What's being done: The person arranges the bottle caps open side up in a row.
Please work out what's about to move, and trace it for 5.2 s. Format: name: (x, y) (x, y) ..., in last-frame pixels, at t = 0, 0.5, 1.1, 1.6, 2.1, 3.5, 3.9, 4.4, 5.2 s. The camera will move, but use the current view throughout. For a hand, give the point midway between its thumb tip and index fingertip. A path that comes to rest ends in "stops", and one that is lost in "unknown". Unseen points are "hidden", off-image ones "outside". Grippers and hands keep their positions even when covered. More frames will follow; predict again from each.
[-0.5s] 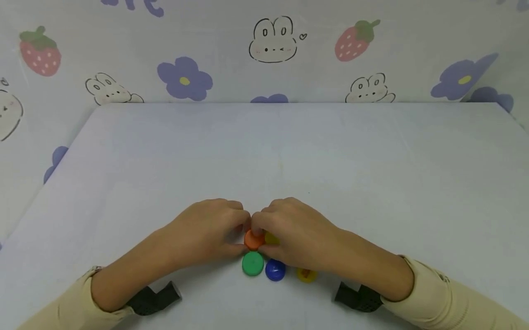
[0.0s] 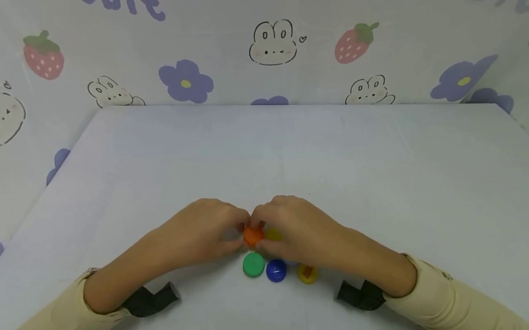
orange bottle cap: (253, 236) (254, 204) (251, 196) (252, 208) (254, 212) stops
plain yellow bottle cap: (274, 237) (274, 237) (274, 237) (274, 237) (274, 237) (274, 241) (273, 239) (265, 209) (262, 207)
left hand: (254, 233) (261, 204) (257, 195) (258, 207) (260, 210) (269, 237) (269, 235) (266, 209) (269, 204)
right hand: (261, 234) (262, 204) (264, 188) (267, 206) (269, 208) (282, 242) (280, 239) (268, 206) (271, 197)

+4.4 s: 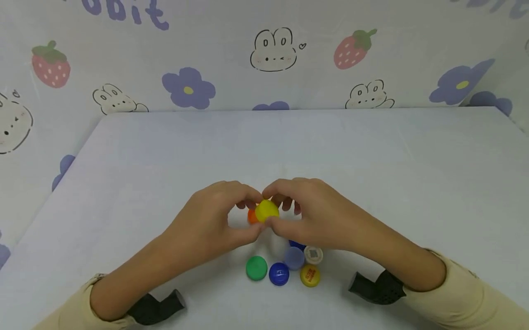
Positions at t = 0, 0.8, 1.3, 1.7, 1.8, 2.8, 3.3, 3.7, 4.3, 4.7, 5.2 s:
plain yellow bottle cap: (267, 212) (264, 210) (269, 213) (275, 212) (276, 212) (276, 216) stops
light blue bottle cap: (293, 258) (293, 258) (293, 258) (293, 258) (293, 258) (293, 258) (293, 258) (293, 258) (294, 258) (293, 259) (293, 239)
left hand: (268, 212) (271, 207) (275, 212) (279, 210) (280, 210) (280, 214) (280, 216) (287, 251) (286, 257) (285, 256) (289, 238)
right hand: (270, 209) (272, 200) (279, 212) (283, 212) (283, 212) (283, 216) (291, 218) (300, 252) (303, 257) (301, 257) (301, 240)

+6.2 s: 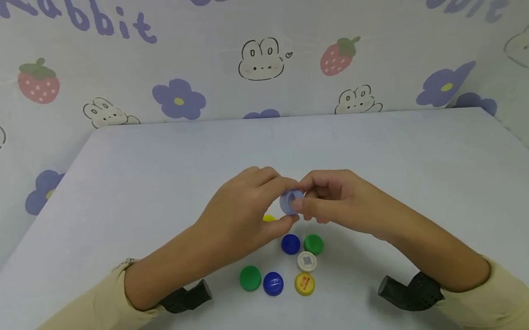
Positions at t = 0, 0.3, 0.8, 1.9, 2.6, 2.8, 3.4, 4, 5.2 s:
light blue bottle cap: (291, 202) (293, 195) (290, 213) (287, 222) stops
white bottle cap with QR code: (307, 261) (307, 261) (307, 261) (307, 261) (307, 261) (307, 261) (307, 262) (307, 259) (319, 213)
left hand: (297, 201) (295, 196) (292, 213) (288, 219) (290, 226) (295, 247) (298, 254) (299, 247) (314, 216)
right hand: (298, 200) (302, 189) (296, 213) (295, 220) (306, 228) (316, 251) (312, 251) (313, 247) (322, 211)

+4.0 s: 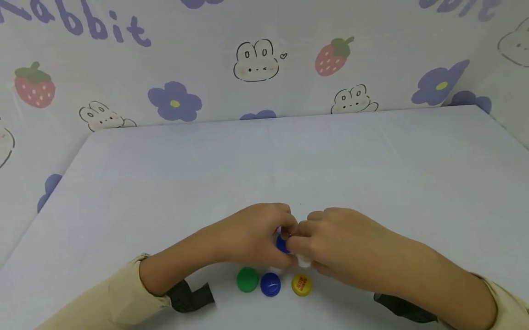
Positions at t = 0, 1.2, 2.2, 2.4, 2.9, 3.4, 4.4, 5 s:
white bottle cap with QR code: (303, 259) (314, 214) (305, 217) (302, 220) stops
left hand: (295, 247) (309, 217) (302, 214) (301, 217) (298, 219) (286, 222) (279, 244) (279, 246)
right hand: (309, 247) (317, 212) (310, 219) (305, 221) (305, 221) (305, 222) (296, 243) (296, 246)

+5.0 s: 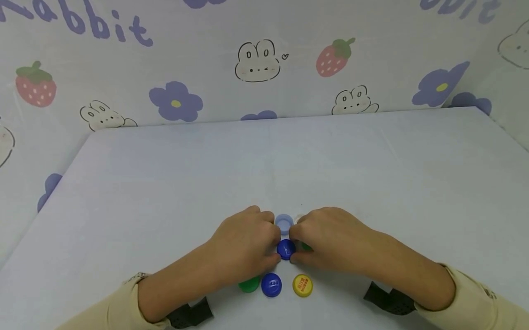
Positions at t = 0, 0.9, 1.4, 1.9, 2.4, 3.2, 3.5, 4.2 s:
dark blue bottle cap: (286, 249) (292, 227) (289, 199) (287, 204) (294, 211) (320, 203) (323, 213) (320, 220)
left hand: (281, 246) (287, 224) (292, 202) (293, 202) (297, 210) (314, 204) (317, 211) (312, 220)
right hand: (297, 246) (300, 228) (296, 207) (296, 202) (301, 207) (321, 207) (326, 214) (328, 220)

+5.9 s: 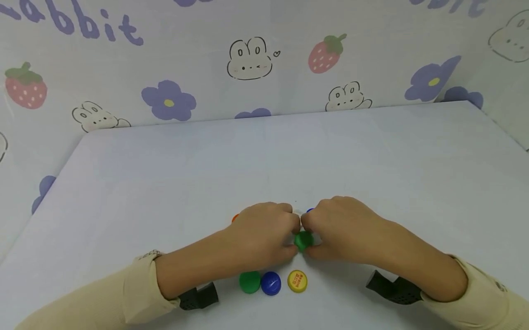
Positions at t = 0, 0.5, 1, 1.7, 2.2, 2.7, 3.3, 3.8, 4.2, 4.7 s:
small green bottle cap: (304, 240) (301, 225) (283, 204) (260, 215) (243, 244) (234, 243) stops
left hand: (294, 237) (293, 221) (286, 204) (268, 212) (251, 239) (241, 239) (241, 238) (241, 262) (245, 269) (245, 271)
right hand: (313, 239) (309, 226) (289, 210) (274, 209) (255, 241) (253, 241) (256, 243) (271, 250) (266, 275) (263, 274)

